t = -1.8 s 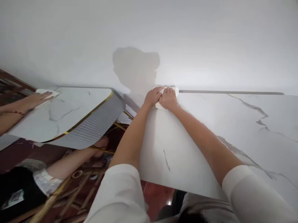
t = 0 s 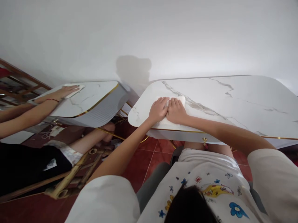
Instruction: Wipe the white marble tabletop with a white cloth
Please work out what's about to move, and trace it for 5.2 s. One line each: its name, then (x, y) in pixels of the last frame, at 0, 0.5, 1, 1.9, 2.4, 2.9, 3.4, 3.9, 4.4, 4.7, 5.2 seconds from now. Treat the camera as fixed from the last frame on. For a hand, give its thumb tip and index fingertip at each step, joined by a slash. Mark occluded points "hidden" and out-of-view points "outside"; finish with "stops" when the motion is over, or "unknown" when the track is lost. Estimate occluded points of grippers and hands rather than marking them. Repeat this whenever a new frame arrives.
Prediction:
white cloth: (171, 110) (175, 89) (176, 83) (169, 101) (164, 116) (191, 118) (194, 96) (192, 81) (192, 81) (191, 88) (186, 113)
right hand: (167, 111)/(170, 100) (174, 88)/(175, 82) (174, 81)/(175, 77) (166, 101)/(169, 92) (162, 117)/(164, 105) (191, 117)/(190, 106) (193, 96)/(193, 89) (192, 80)/(192, 76) (193, 80)/(192, 75) (192, 88)/(191, 82) (186, 114)/(186, 103)

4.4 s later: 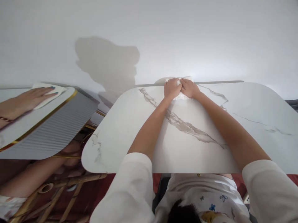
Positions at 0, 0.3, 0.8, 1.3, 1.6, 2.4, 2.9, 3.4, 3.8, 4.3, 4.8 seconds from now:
white cloth: (180, 87) (180, 98) (174, 139) (200, 147) (217, 143) (198, 88) (199, 86) (201, 102) (203, 130) (223, 143) (235, 121)
left hand: (180, 84)/(180, 80) (179, 96)/(180, 89) (173, 136)/(175, 126) (198, 145)/(197, 127) (216, 139)/(213, 122) (198, 86)/(201, 80) (198, 84)/(201, 80) (199, 100)/(202, 93) (202, 130)/(203, 115) (223, 141)/(221, 123) (235, 119)/(233, 107)
right hand: (181, 87)/(179, 80) (180, 99)/(179, 89) (175, 142)/(173, 124) (201, 150)/(197, 130) (218, 145)/(211, 125) (203, 85)/(198, 83) (203, 82)/(199, 81) (204, 98)/(200, 93) (207, 128)/(201, 115) (228, 138)/(218, 123) (238, 117)/(227, 106)

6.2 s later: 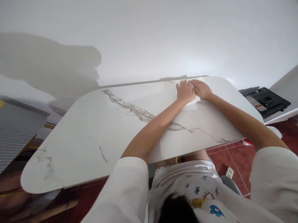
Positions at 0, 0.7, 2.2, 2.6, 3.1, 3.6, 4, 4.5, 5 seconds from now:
white cloth: (191, 91) (200, 121) (199, 84) (199, 82) (204, 94) (211, 113) (219, 126) (235, 115) (216, 94)
left hand: (191, 89)/(191, 83) (199, 119)/(197, 107) (202, 80)/(201, 76) (202, 80)/(201, 75) (207, 91)/(205, 86) (215, 110)/(211, 100) (225, 123)/(218, 109) (242, 112)/(234, 100) (221, 89)/(217, 83)
right hand: (194, 88)/(188, 84) (203, 117)/(195, 107) (204, 80)/(199, 75) (203, 79)/(199, 75) (208, 90)/(202, 85) (215, 108)/(208, 99) (224, 120)/(215, 110) (239, 108)/(230, 100) (219, 88)/(213, 83)

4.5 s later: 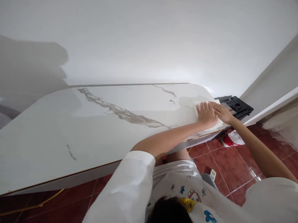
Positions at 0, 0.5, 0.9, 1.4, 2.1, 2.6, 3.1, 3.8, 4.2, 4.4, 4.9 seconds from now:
white cloth: (210, 116) (195, 98) (187, 91) (195, 88) (213, 104) (219, 116) (172, 130) (21, 165) (26, 135) (42, 121) (76, 97)
left hand: (214, 112)/(208, 103) (198, 94)/(196, 89) (191, 88)/(189, 83) (198, 86)/(196, 82) (217, 102)/(213, 95) (223, 115)/(219, 105) (171, 129)/(170, 116) (3, 156)/(18, 139) (7, 130)/(25, 118) (26, 116)/(40, 106) (62, 93)/(71, 87)
right hand: (212, 110)/(206, 104) (198, 94)/(193, 89) (191, 87)/(186, 84) (197, 85)/(193, 83) (216, 99)/(212, 96) (221, 112)/(216, 106) (173, 123)/(172, 121) outside/(22, 139) (2, 138)/(25, 119) (25, 120)/(40, 108) (64, 95)/(72, 88)

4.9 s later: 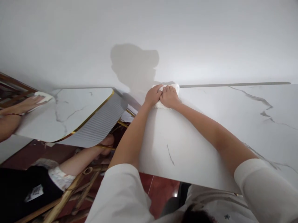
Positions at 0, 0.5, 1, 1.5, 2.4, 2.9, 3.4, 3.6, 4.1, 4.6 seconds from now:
white cloth: (166, 95) (163, 101) (151, 127) (151, 144) (186, 110) (187, 92) (186, 91) (185, 95) (180, 127) (201, 151)
left hand: (160, 92)/(164, 86) (159, 98)/(163, 91) (147, 124)/(151, 113) (148, 140)/(151, 125) (181, 106)/(184, 99) (183, 89)/(187, 84) (183, 89)/(185, 82) (183, 94)/(186, 86) (178, 124)/(181, 114) (199, 146)/(201, 130)
right hand: (162, 94)/(165, 88) (159, 102)/(164, 92) (143, 132)/(150, 117) (143, 151)/(151, 130) (183, 110)/(183, 103) (185, 91)/(186, 85) (185, 90)/(189, 83) (184, 95)/(187, 86) (178, 131)/(180, 115) (202, 156)/(198, 134)

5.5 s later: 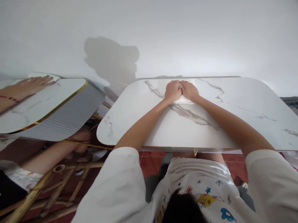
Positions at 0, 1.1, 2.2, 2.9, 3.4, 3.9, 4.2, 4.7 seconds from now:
white cloth: (181, 91) (180, 87) (199, 126) (199, 94) (196, 82) (196, 82) (197, 89) (196, 110)
left hand: (179, 88)/(182, 83) (178, 84)/(181, 80) (197, 123)/(199, 110) (197, 90)/(199, 86) (196, 78)/(199, 75) (197, 80)/(199, 75) (196, 86)/(199, 81) (194, 107)/(196, 99)
right hand: (183, 86)/(179, 83) (182, 84)/(179, 80) (202, 122)/(194, 111) (201, 90)/(195, 84) (199, 78)/(195, 74) (199, 79)/(195, 75) (199, 86)/(195, 80) (198, 107)/(193, 99)

